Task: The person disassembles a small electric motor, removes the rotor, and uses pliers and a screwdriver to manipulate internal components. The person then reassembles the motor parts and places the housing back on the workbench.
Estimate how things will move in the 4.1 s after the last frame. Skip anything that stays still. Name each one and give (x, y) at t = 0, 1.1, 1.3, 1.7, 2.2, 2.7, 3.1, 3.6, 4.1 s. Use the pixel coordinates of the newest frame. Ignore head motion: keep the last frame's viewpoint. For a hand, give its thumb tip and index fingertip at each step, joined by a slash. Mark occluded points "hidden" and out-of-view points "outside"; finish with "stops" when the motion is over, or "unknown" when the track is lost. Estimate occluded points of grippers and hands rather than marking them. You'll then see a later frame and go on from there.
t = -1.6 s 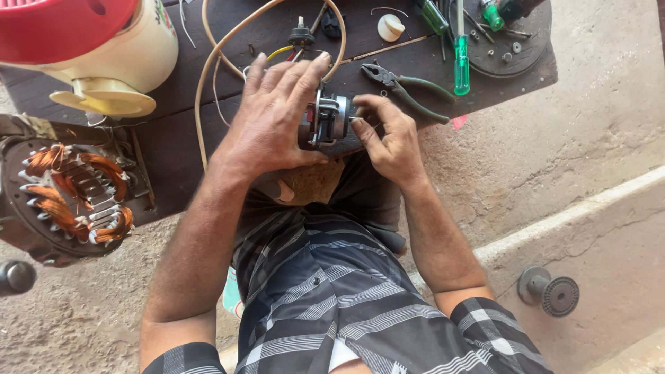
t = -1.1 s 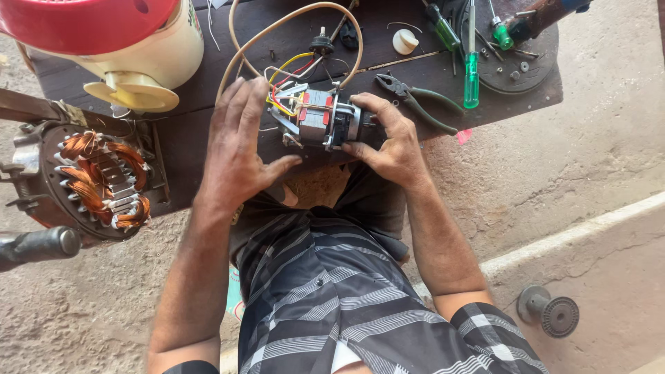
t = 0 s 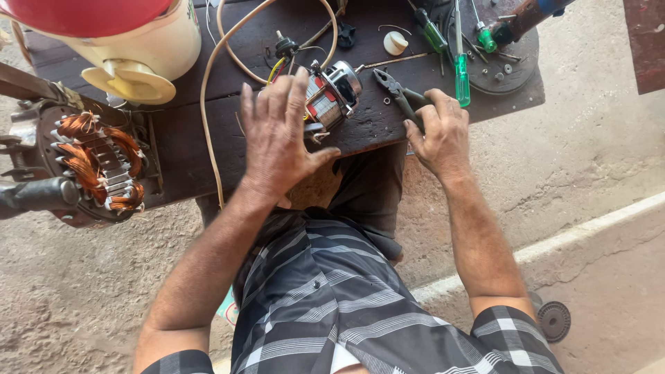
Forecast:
small electric motor body (stator with wires): (324, 102) (311, 103) (311, 101) (308, 105) (309, 111) (312, 99) (308, 104) stops
rotor with metal end bracket: (343, 85) (336, 109) stops
dark-handled pliers: (402, 98) (382, 112) (379, 111) (376, 110) (374, 108) (376, 95) (376, 103) (375, 104) (376, 98)
left hand: (338, 157)/(298, 70) (298, 116)/(313, 78) (298, 127)/(311, 64) (309, 133)/(314, 85) (312, 136)/(318, 92) (318, 133)/(310, 61) (313, 133)/(311, 88) (308, 128)/(314, 87) (308, 129)/(311, 89)
right hand: (406, 121)/(419, 117) (386, 139)/(394, 119) (389, 138)/(395, 116) (384, 140)/(384, 117) (384, 134)/(391, 115) (389, 102)/(411, 94) (389, 124)/(395, 116) (382, 131)/(390, 117) (383, 92)/(402, 86)

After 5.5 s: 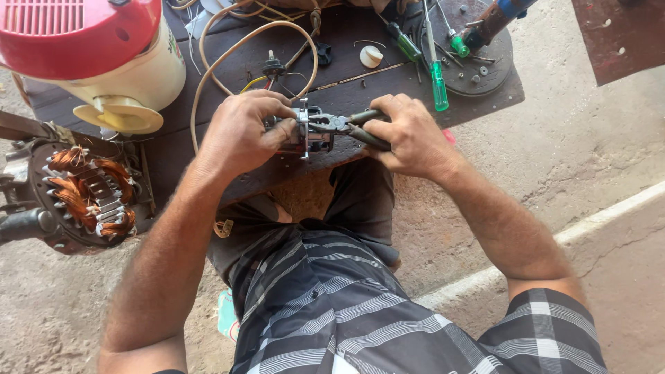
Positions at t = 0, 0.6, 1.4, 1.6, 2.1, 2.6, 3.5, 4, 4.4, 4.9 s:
dark-handled pliers: (353, 127) (359, 100) (360, 106) stops
long thin bolt: hidden hidden hidden hidden hidden hidden hidden (346, 109) (383, 93) (373, 86)
left hand: (293, 128)/(294, 113) (295, 127)/(293, 115) (296, 130)/(292, 118) (295, 135)/(288, 120) (289, 131)/(287, 120) (293, 156)/(269, 70) (287, 156)/(257, 66) (289, 157)/(288, 84) (294, 161)/(308, 91) (291, 155)/(299, 103)
right hand: (366, 147)/(370, 133) (353, 114)/(361, 100) (319, 126)/(321, 117) (312, 126)/(315, 124) (320, 130)/(323, 120) (316, 123)/(319, 119) (308, 122)/(313, 119) (365, 111)/(369, 109) (395, 98)/(400, 98) (354, 103)/(364, 83)

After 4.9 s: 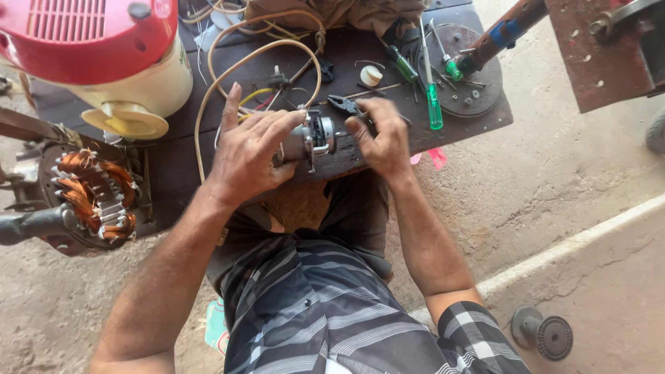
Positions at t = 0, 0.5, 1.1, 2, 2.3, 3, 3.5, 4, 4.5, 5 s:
small electric motor body (stator with wires): (295, 140) (281, 146) (269, 152) (283, 150) (282, 147) (282, 151) (282, 153) (287, 152) (286, 152) (289, 157)
rotor with metal end bracket: (321, 136) (306, 151) (295, 156) (310, 149) (308, 147) (305, 146) (306, 149) (308, 149) (308, 153) (310, 159)
dark-handled pliers: (361, 112) (361, 112) (361, 112) (361, 112) (361, 112) (361, 112) (350, 118) (353, 117) (334, 142) (342, 144)
black ring: hidden hidden (302, 159) (326, 148) (344, 145) (376, 105) (370, 98) stops
long thin bolt: (371, 100) (357, 91) stops
black rotary switch with metal shaft: (277, 80) (277, 80) (255, 105) (250, 114) (238, 113) stops
left hand: (291, 165)/(302, 115) (284, 182)/(281, 155) (274, 194)/(248, 115) (295, 175)/(268, 105) (293, 177)/(274, 112) (307, 190)/(277, 112) (316, 190)/(278, 106) (313, 175)/(285, 113) (310, 179)/(286, 114) (307, 182)/(291, 118)
right hand: (353, 116)/(363, 98) (311, 163)/(313, 137) (303, 183)/(307, 139) (316, 168)/(322, 129) (328, 161)/(333, 123) (364, 118)/(381, 84) (359, 129)/(382, 112) (372, 134)/(381, 137) (355, 166)/(349, 143) (364, 166)/(363, 150)

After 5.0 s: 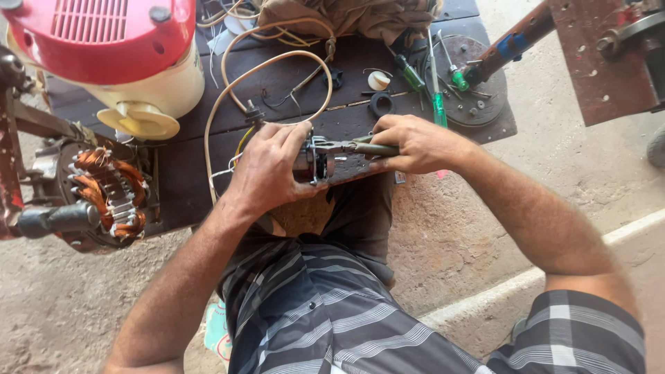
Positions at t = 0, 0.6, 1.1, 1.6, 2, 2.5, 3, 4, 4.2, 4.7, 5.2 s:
dark-handled pliers: (357, 148) (365, 133) (360, 144) (354, 135) (355, 141) (357, 118) (365, 124) stops
left hand: (319, 184)/(306, 121) (323, 180)/(307, 114) (301, 148)/(297, 132) (296, 143)/(295, 135) (297, 144)/(295, 137) (297, 144)/(294, 138) (292, 144)/(291, 134) (296, 151)/(292, 143) (295, 146)/(293, 141) (299, 146)/(295, 142) (302, 172)/(293, 118)
right hand: (374, 170)/(372, 155) (368, 135)/(379, 123) (373, 168)/(368, 147) (368, 149)/(384, 142) (363, 160)/(374, 151) (357, 138)/(369, 124) (316, 146)/(318, 137) (318, 152)/(319, 142) stops

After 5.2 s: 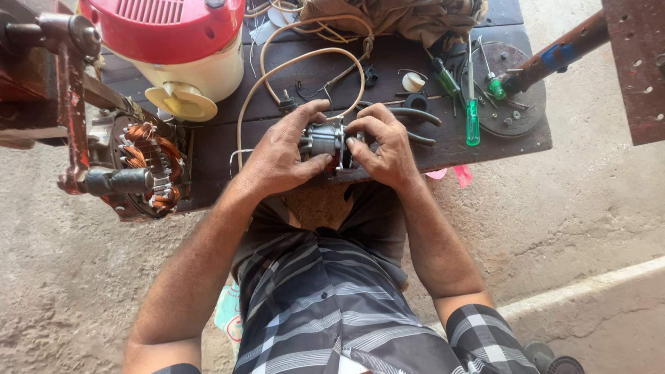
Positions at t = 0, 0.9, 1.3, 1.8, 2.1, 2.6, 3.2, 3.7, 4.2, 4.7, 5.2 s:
left hand: (328, 159)/(326, 104) (350, 179)/(336, 91) (351, 176)/(326, 86) stops

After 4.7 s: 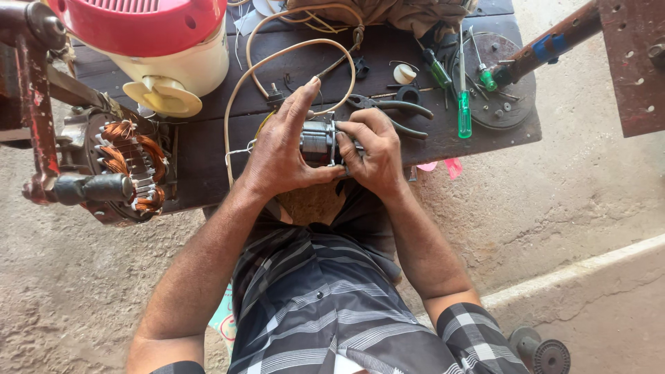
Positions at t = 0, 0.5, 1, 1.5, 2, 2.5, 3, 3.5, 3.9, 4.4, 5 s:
rotor with metal end bracket: (338, 142) (338, 143) (340, 142) (340, 145) (339, 146) (345, 146) (340, 147) (339, 145) (344, 144) (374, 140) (416, 126)
long thin bolt: hidden hidden (360, 145) (361, 145) (361, 145) (393, 92) (374, 90) stops
left hand: (340, 172)/(313, 81) (339, 172)/(312, 81) (341, 170)/(315, 76) (342, 172)/(317, 77) (342, 173)/(317, 80) (343, 171)/(321, 83) (333, 177)/(328, 118) (320, 173)/(329, 97) (319, 172)/(324, 98) (318, 168)/(318, 92) (326, 168)/(338, 90)
right hand: (341, 138)/(342, 122) (344, 140)/(347, 127) (342, 140)/(343, 127) (341, 136)/(345, 118) (349, 141)/(352, 132) (403, 101)/(406, 97) (329, 181)/(336, 112) (324, 170)/(334, 111) (335, 170)/(342, 112) (374, 168)/(388, 113) (414, 156)/(440, 103)

